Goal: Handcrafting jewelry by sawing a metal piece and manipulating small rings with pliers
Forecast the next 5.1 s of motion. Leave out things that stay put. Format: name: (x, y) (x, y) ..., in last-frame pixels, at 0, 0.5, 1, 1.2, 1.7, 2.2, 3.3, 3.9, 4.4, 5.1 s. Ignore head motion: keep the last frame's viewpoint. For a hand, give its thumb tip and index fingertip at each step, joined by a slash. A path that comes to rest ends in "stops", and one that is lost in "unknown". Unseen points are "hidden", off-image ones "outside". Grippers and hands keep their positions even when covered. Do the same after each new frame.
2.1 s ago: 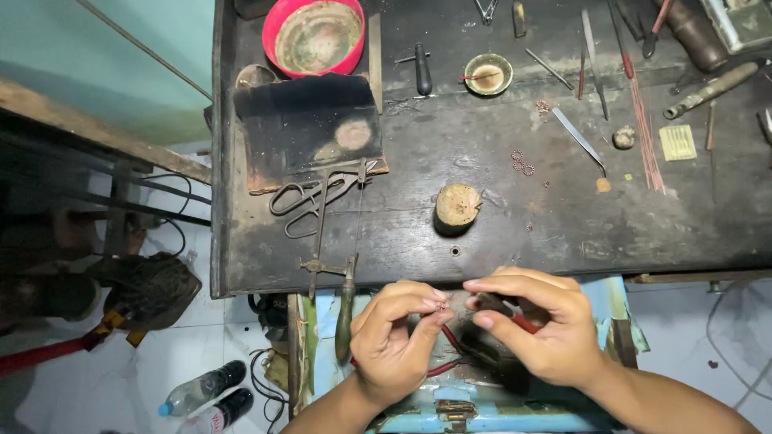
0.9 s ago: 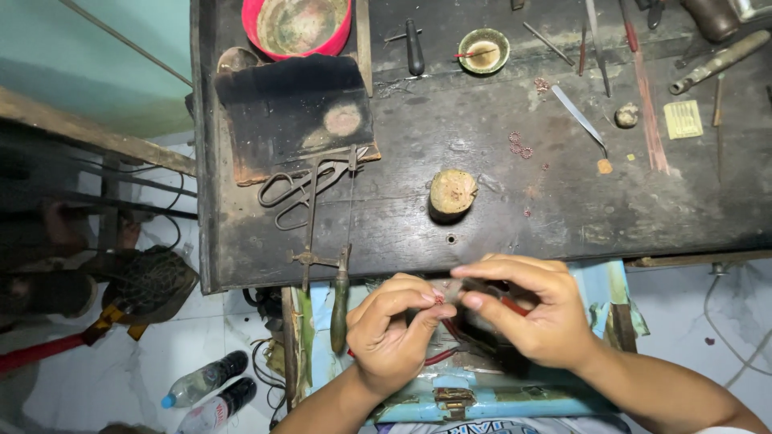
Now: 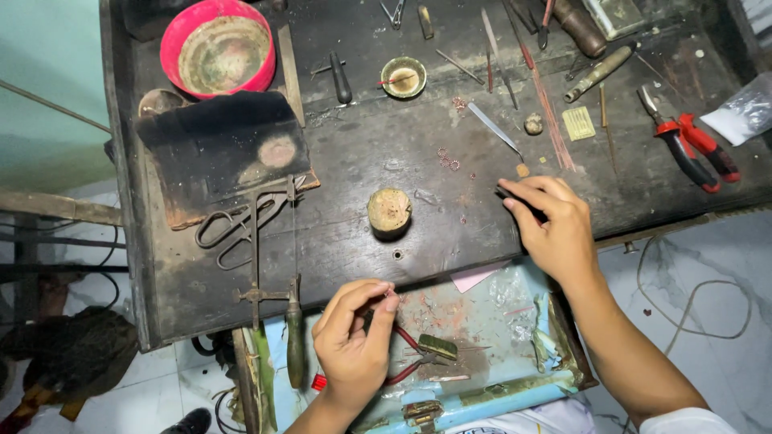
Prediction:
small copper ring piece: (391, 291) (423, 296) (451, 265) (481, 211) (468, 214) (468, 185) hidden (475, 157) stops
small copper ring piece: hidden hidden hidden hidden hidden hidden hidden (413, 286) (413, 287) (322, 280)
left hand: (390, 298)/(386, 290) (422, 312)/(424, 303) (432, 313)/(421, 302) (425, 312)/(420, 301) (418, 305)/(415, 295) (418, 304)/(415, 292) (420, 304)/(418, 294) (408, 299)/(411, 287) (407, 295)/(407, 287) (308, 269)/(309, 282)
right hand: (509, 200)/(500, 183) (426, 302)/(426, 290) (463, 255)/(452, 256) (488, 209)/(483, 201) (473, 219)/(463, 207) (470, 196)/(462, 170) (472, 179)/(469, 150) (415, 290)/(405, 253) (421, 290)/(414, 256) (512, 210)/(510, 192)

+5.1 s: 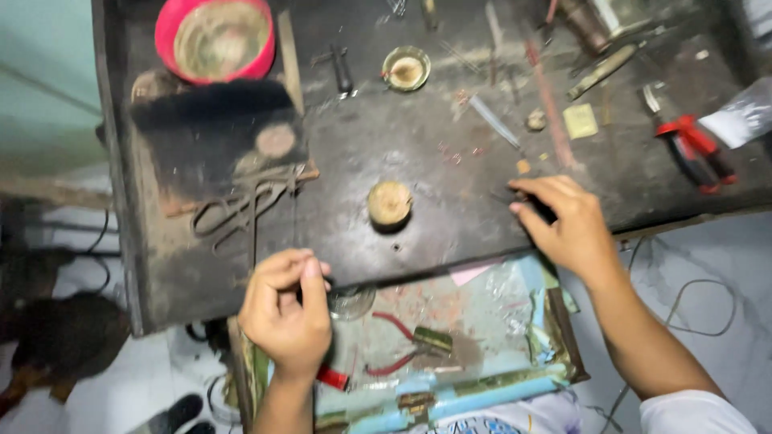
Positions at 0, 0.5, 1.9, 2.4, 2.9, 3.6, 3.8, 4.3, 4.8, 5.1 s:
small red-handled pliers: (533, 205) (448, 229) (383, 267) (387, 264) (380, 276) (409, 288) (410, 291) (483, 220) (420, 212) (397, 209)
jeweler's frame saw: (271, 229) (271, 229) (271, 229) (271, 229) (271, 229) (271, 229) (271, 229) (271, 229) (273, 274) (274, 275)
small copper ring piece: (323, 272) (306, 272) (383, 282) (385, 284) (387, 284) (392, 286) (393, 286) (445, 196) (403, 198) (399, 197)
left hand: (309, 261)/(310, 274) (302, 275)/(290, 268) (390, 287)/(380, 272) (388, 287)/(381, 281) (388, 286)/(383, 280) (392, 286)/(389, 282) (394, 288)/(389, 281) (268, 292)/(259, 278) (296, 319)/(287, 301) (299, 323)/(287, 288)
right hand: (514, 205)/(512, 187) (459, 209)/(444, 188) (416, 287)/(392, 270) (415, 290)/(393, 272) (412, 298)/(392, 274) (416, 293)/(412, 291) (416, 291)/(413, 293) (470, 212)/(463, 203) (428, 204)/(416, 194) (419, 204)/(413, 195)

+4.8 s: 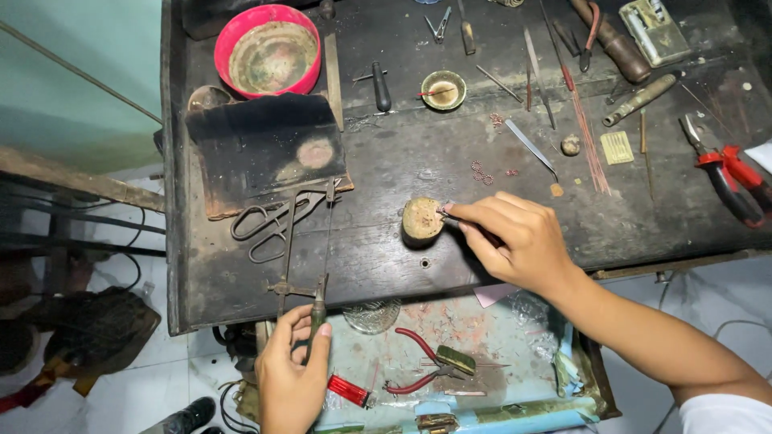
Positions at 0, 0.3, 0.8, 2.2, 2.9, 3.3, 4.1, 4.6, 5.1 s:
jeweler's frame saw: (304, 282) (305, 283) (444, 260) (450, 252) (440, 249) stops
left hand: (323, 328)/(314, 309) (327, 332)/(317, 296) (416, 318)/(416, 281) (422, 310)/(420, 273) stops

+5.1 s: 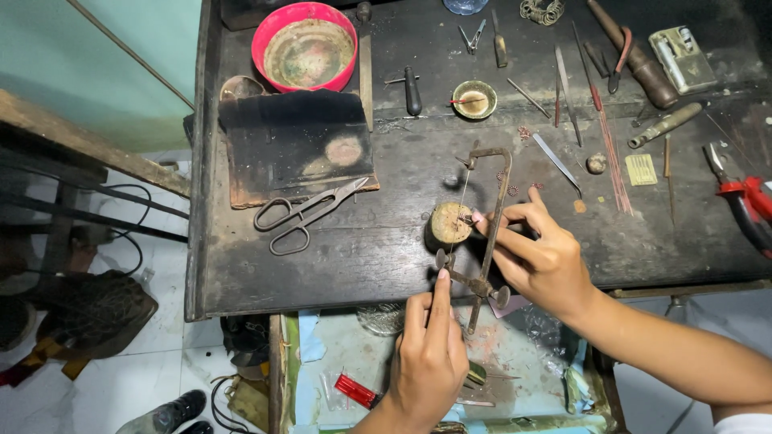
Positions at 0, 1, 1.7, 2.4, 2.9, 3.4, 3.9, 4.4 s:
small red-handled pliers: (502, 239) (503, 232) (514, 243) (506, 337) (505, 339) (524, 270) (501, 236) (495, 234)
jeweler's frame saw: (469, 257) (468, 259) (421, 270) (351, 273) (347, 275) (360, 269) (470, 264) (487, 259)
small copper ring piece: (462, 217) (462, 219) (472, 218) (448, 315) (448, 317) (479, 249) (466, 220) (465, 219)
left hand: (449, 312)/(444, 274) (452, 315)/(444, 276) (450, 314)/(443, 296) (442, 324)/(419, 315) (442, 327)/(417, 314) (428, 326)/(412, 292) (441, 322)/(434, 287) (453, 317)/(452, 281)
right hand: (490, 240)/(482, 227) (487, 244)/(483, 229) (505, 235)/(496, 223) (474, 329)/(464, 320) (476, 334)/(460, 319) (503, 267)/(495, 244) (491, 231)/(483, 224) (490, 237)/(480, 222)

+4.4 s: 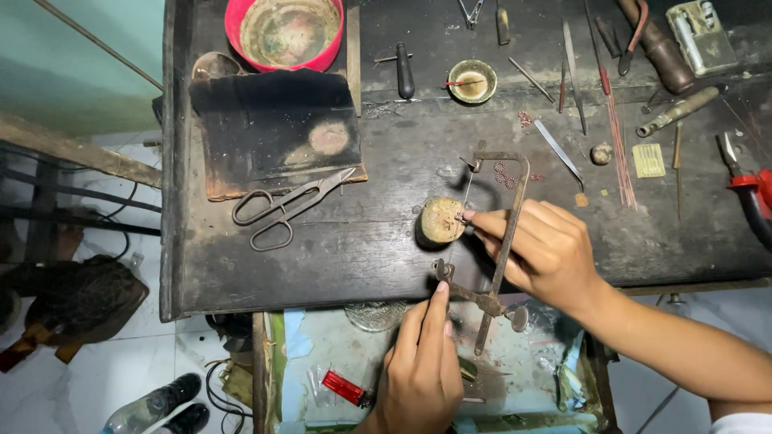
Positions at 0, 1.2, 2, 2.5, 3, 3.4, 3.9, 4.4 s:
jeweler's frame saw: (480, 263) (483, 260) (482, 254) (479, 261) (477, 264) (476, 264) (473, 291) (475, 286)
left hand: (443, 325)/(442, 286) (445, 321)/(443, 279) (446, 317)/(447, 276) (443, 325)/(444, 283) (445, 330)/(445, 288) (444, 329)/(444, 286) (429, 355)/(439, 311) (437, 345)/(440, 304)

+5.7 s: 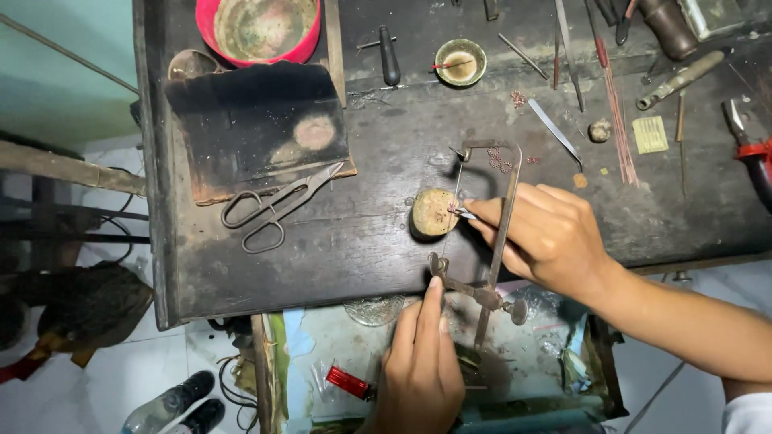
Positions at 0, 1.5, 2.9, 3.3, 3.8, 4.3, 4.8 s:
small red-handled pliers: (480, 222) (480, 225) (481, 224) (480, 225) (481, 224) (484, 225) (532, 310)
jeweler's frame saw: (473, 256) (411, 264) (408, 271) (408, 262) (408, 266) (374, 267) (326, 236)
small copper ring piece: (451, 209) (451, 212) (451, 210) (451, 210) (451, 209) (451, 211) (468, 282)
left hand: (439, 322)/(436, 282) (426, 339)/(423, 297) (424, 344)/(417, 298) (424, 335)/(422, 293) (424, 338)/(425, 300) (405, 339)/(412, 302) (430, 309)/(395, 289)
right hand: (474, 220)/(473, 210) (474, 220)/(472, 210) (473, 218)/(473, 208) (472, 217)/(472, 208) (473, 217)/(473, 208) (475, 218)/(473, 207) (505, 298)/(492, 272)

